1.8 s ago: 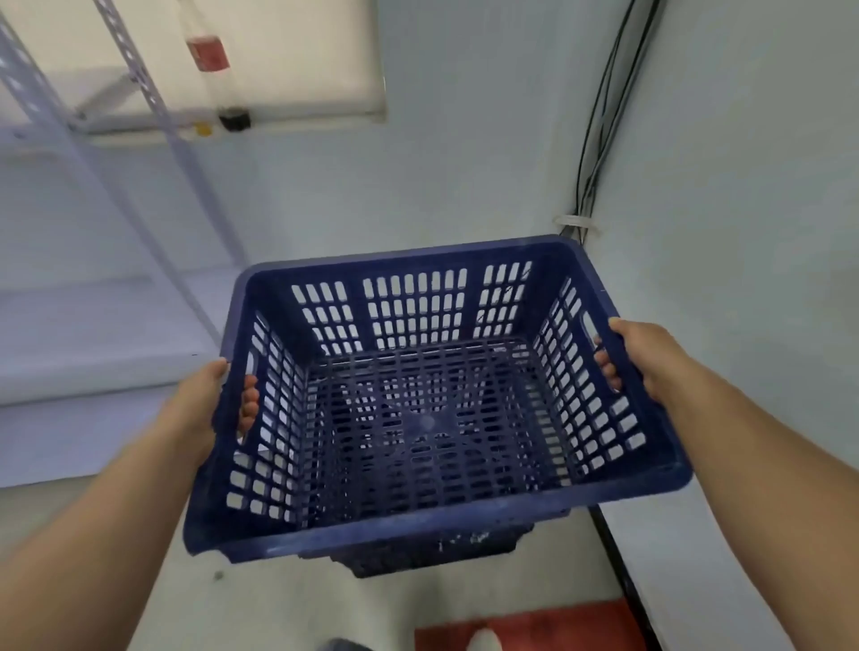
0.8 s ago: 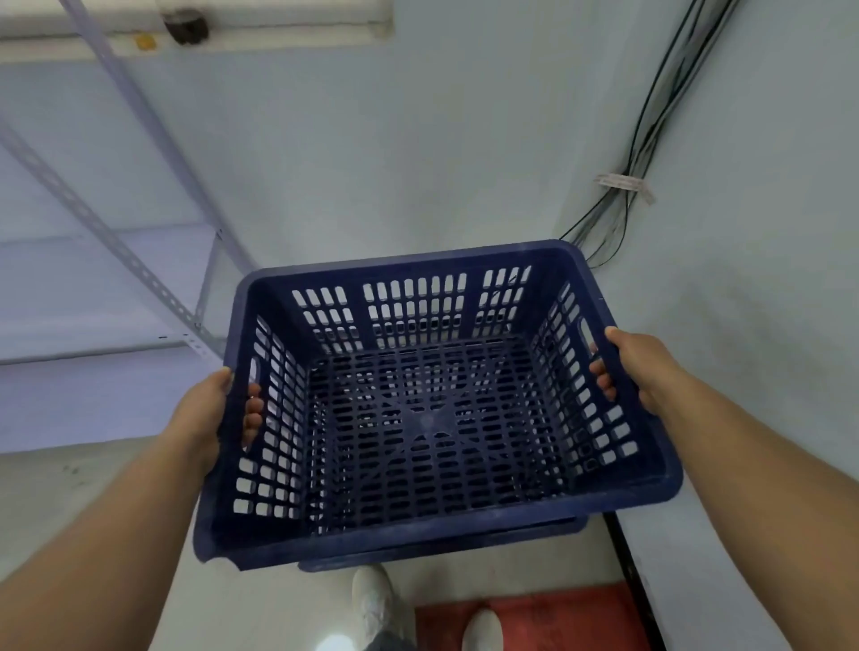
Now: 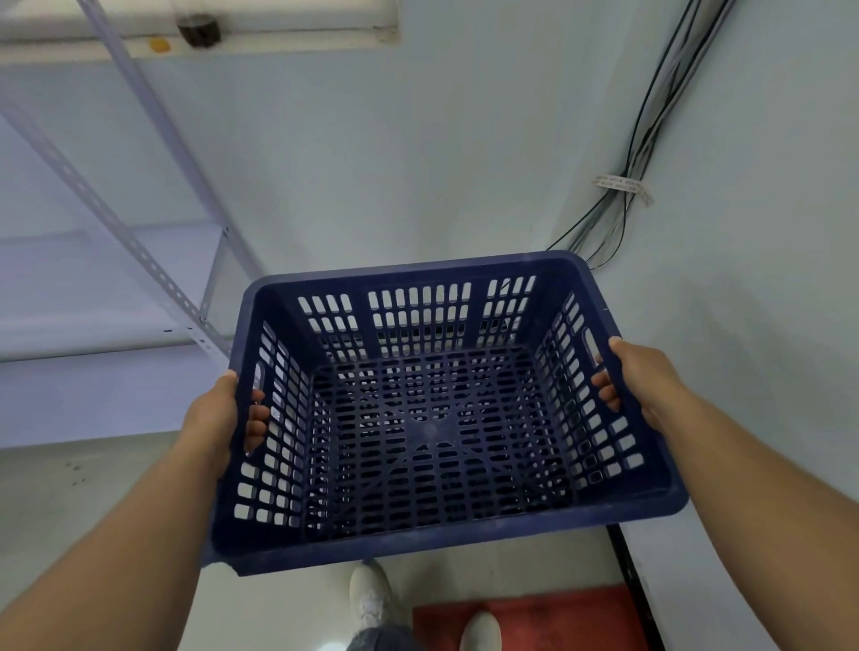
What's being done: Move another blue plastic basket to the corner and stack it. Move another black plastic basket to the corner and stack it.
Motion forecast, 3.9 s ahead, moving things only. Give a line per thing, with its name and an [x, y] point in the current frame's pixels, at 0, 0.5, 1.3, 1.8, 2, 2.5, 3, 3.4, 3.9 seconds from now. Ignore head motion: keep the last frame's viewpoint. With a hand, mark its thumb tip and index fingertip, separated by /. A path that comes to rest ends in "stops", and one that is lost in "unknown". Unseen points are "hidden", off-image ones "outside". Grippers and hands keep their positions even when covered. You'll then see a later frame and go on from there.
left hand: [235, 368]/[266, 394] [237, 372]/[264, 396] [283, 364]/[258, 352] [279, 405]/[264, 373] [268, 416]/[243, 379] [352, 464]/[332, 395] outside/[607, 646] outside unknown
right hand: [610, 339]/[592, 363] [610, 340]/[595, 360] [598, 344]/[629, 329] [523, 357]/[557, 325] [509, 361]/[544, 327] [589, 491]/[643, 456] outside unknown

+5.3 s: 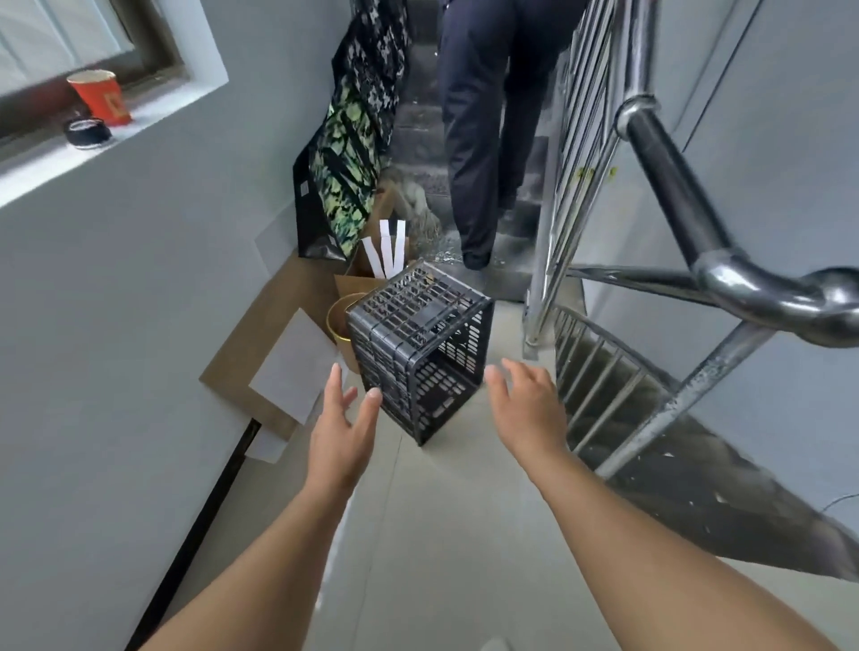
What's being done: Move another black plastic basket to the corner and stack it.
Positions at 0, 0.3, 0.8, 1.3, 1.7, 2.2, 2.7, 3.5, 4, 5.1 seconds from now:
black plastic basket: [421, 352] [421, 352] [421, 352] [421, 353] [419, 357] [427, 355] [424, 364] [392, 442] [394, 507] outside
left hand: [376, 381]/[335, 356] [397, 326]/[368, 313] [372, 269]/[353, 268] [384, 288]/[367, 286] [391, 327]/[375, 325] [365, 358]/[350, 361] [283, 445]/[270, 449] [206, 626]/[215, 624] [223, 624]/[221, 639] outside
right hand: [493, 365]/[503, 356] [494, 313]/[501, 310] [456, 257]/[460, 266] [447, 286]/[442, 275] [447, 326]/[434, 321] [433, 348]/[432, 341] [377, 388]/[380, 378] [318, 431]/[328, 425] [379, 419]/[384, 438] [298, 538]/[304, 548]

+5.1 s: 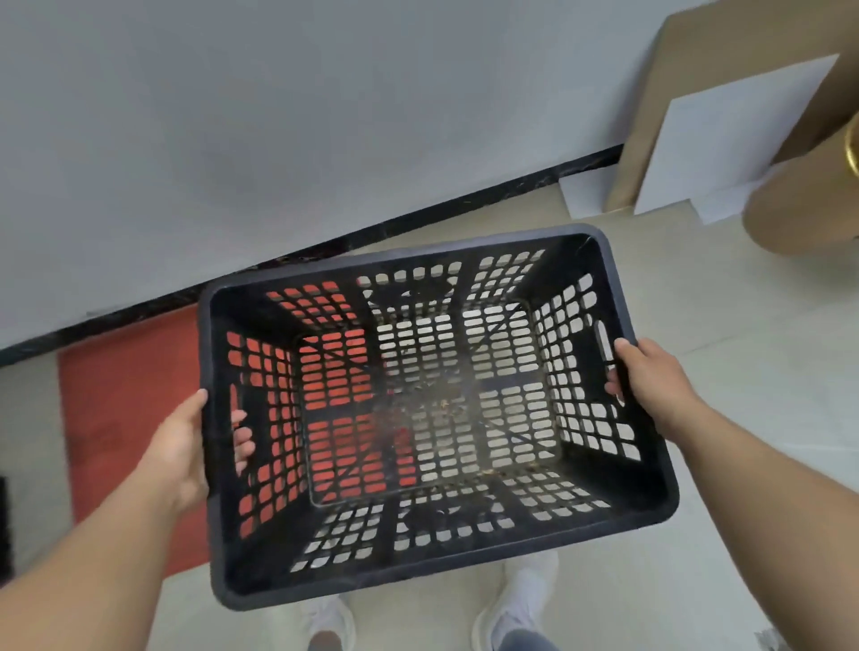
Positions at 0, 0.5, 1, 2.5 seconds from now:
black plastic basket: [432, 409] [171, 430] [152, 423] outside
left hand: [211, 390]/[251, 417] outside outside/[28, 463] outside
right hand: [620, 340]/[606, 354] [358, 348]/[349, 364] [292, 343]/[283, 363] outside

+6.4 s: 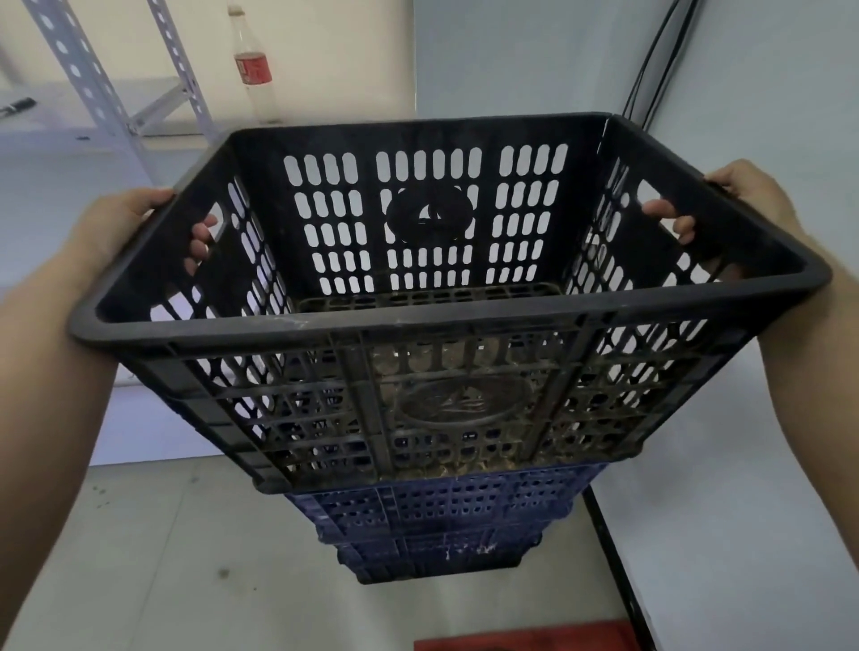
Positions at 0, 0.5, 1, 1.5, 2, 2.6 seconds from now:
black plastic basket: hidden hidden [438, 311] [435, 316] [444, 315] [420, 323]

